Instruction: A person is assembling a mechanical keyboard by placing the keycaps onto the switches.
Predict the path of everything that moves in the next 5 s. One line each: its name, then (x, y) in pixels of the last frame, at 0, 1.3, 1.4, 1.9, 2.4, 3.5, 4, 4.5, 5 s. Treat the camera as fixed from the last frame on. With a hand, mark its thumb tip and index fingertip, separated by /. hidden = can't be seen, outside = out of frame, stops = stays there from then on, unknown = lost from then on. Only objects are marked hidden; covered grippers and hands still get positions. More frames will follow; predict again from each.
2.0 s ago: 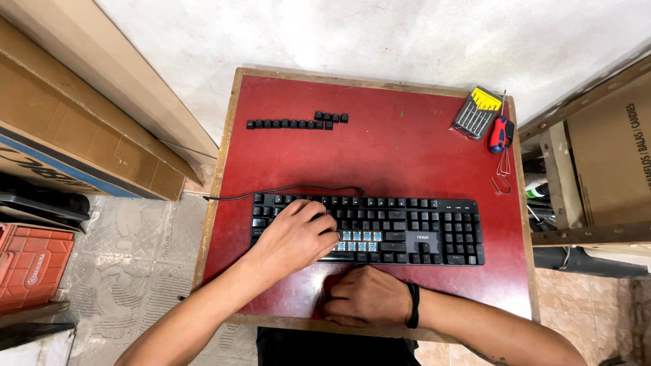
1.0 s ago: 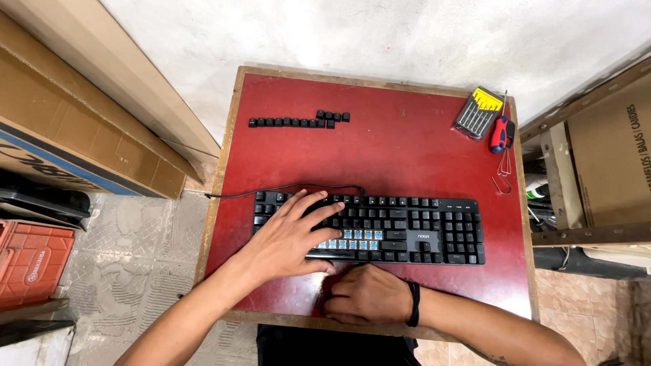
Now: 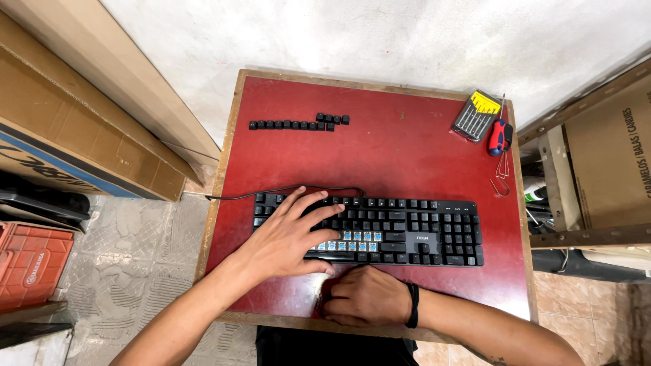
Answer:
black keycap: (319, 117) (317, 111) (308, 106) (313, 115) (346, 232) (348, 236) stops
left hand: (328, 272)/(339, 237) (313, 110)/(318, 106) (311, 106)/(310, 103) (309, 122)/(310, 115) (348, 233)/(341, 226) (340, 278)/(346, 238) (341, 276)/(345, 241) (344, 260)/(340, 233) (307, 119)/(324, 116)

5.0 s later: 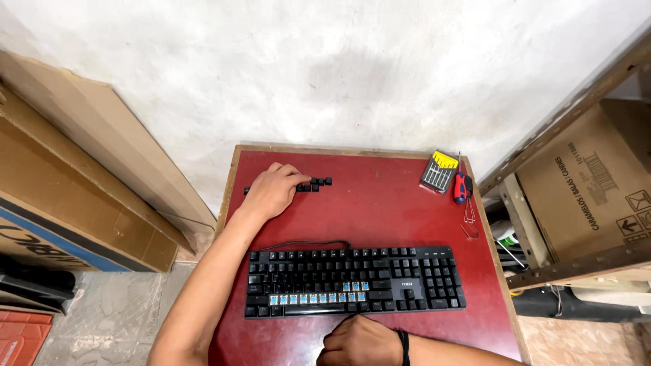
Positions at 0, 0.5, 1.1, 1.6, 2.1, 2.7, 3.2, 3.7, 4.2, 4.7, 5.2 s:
black keycap: (313, 181) (303, 172) (329, 231) (347, 276) (346, 282) stops
left hand: (293, 181)/(308, 178) (304, 175)/(302, 163) (326, 233)/(324, 227) (349, 283)/(336, 287) (343, 285)/(338, 292) (337, 317)/(343, 286) (340, 321)/(344, 285) (339, 312)/(341, 286) (319, 185)/(322, 176) (310, 174)/(308, 164) (318, 191)/(314, 186)
right hand: (324, 365)/(323, 365) (328, 359)/(348, 352) outside (320, 365)/(319, 364) (320, 365)/(319, 365) (319, 364)/(323, 361) (319, 365)/(319, 362) outside/(319, 363) outside outside/(329, 361) outside/(320, 365)

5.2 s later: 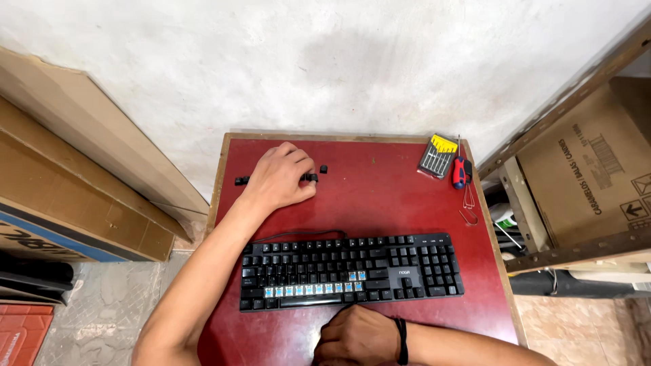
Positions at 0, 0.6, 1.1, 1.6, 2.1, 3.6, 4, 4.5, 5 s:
black keycap: (311, 178) (352, 268) (353, 272) stops
black keycap: (323, 169) (323, 169) (323, 169) (323, 169) (323, 169) (323, 169) (323, 169) (325, 177) (354, 262)
left hand: (311, 180)/(307, 174) (350, 273)/(344, 271) (347, 272)/(345, 277) (346, 304)/(351, 277) (347, 297)/(350, 277) (325, 211)/(327, 202) (325, 173)/(322, 155) (322, 181)/(320, 176) (353, 264)/(351, 255)

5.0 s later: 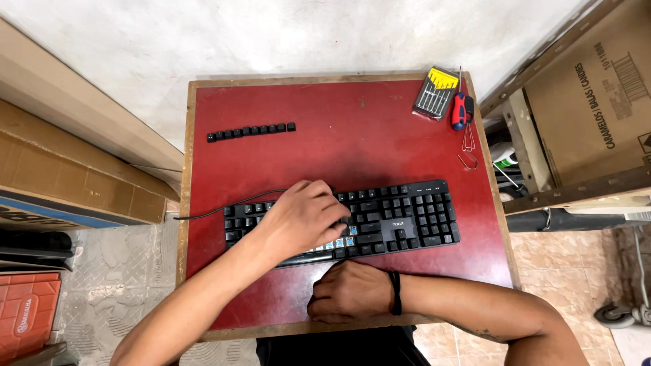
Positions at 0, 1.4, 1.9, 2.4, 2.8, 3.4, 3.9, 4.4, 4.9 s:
black keycap: (212, 137) (212, 137) (212, 137) (212, 137) (212, 137) (204, 138) (208, 153) (238, 245) (251, 254)
left hand: (345, 222)/(342, 212) (350, 259)/(355, 223) (346, 255)/(350, 233) (344, 252)/(351, 232) (306, 218)/(309, 199) (206, 141)/(204, 123) (208, 160)/(207, 153) (241, 250)/(236, 236) (252, 262)/(250, 259)

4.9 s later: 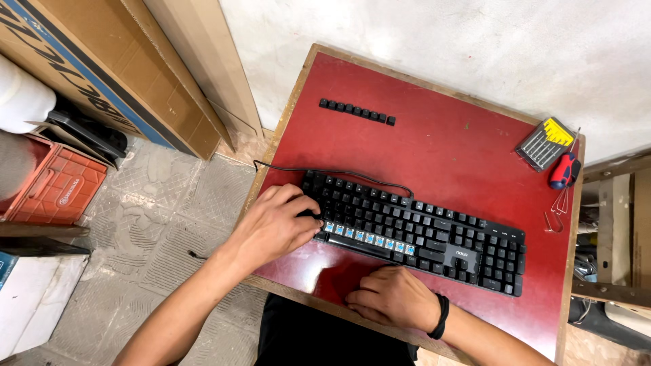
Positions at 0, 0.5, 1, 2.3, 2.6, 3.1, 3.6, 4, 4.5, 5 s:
black keycap: (323, 103) (323, 103) (323, 103) (327, 104) (324, 104) (326, 170) (331, 227) stops
left hand: (320, 231)/(317, 227) (318, 255)/(319, 223) (317, 258)/(318, 226) (325, 108)/(328, 90) (324, 112)/(321, 104) (326, 174)/(326, 164) (332, 233)/(332, 226) (330, 247)/(327, 228) (326, 260)/(327, 229) (326, 262)/(328, 230)

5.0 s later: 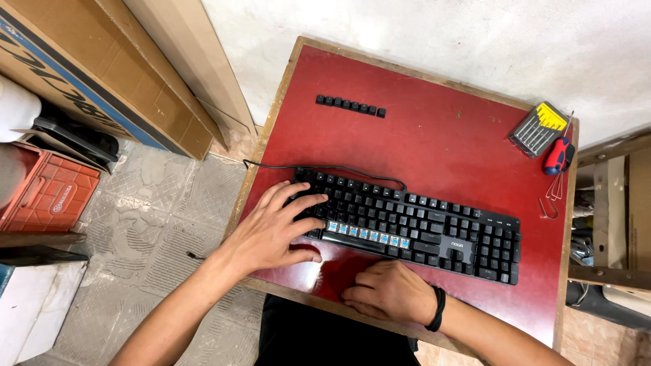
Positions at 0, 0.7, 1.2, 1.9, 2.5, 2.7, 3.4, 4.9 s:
black keycap: (320, 100) (320, 100) (323, 102) (324, 150) (335, 222) (336, 224) stops
left hand: (320, 259)/(321, 227) (319, 175)/(318, 164) (321, 105)/(321, 83) (321, 156)/(322, 147) (334, 232)/(330, 230) (334, 232)/(330, 230) (334, 257)/(336, 222) (331, 224)/(331, 203)

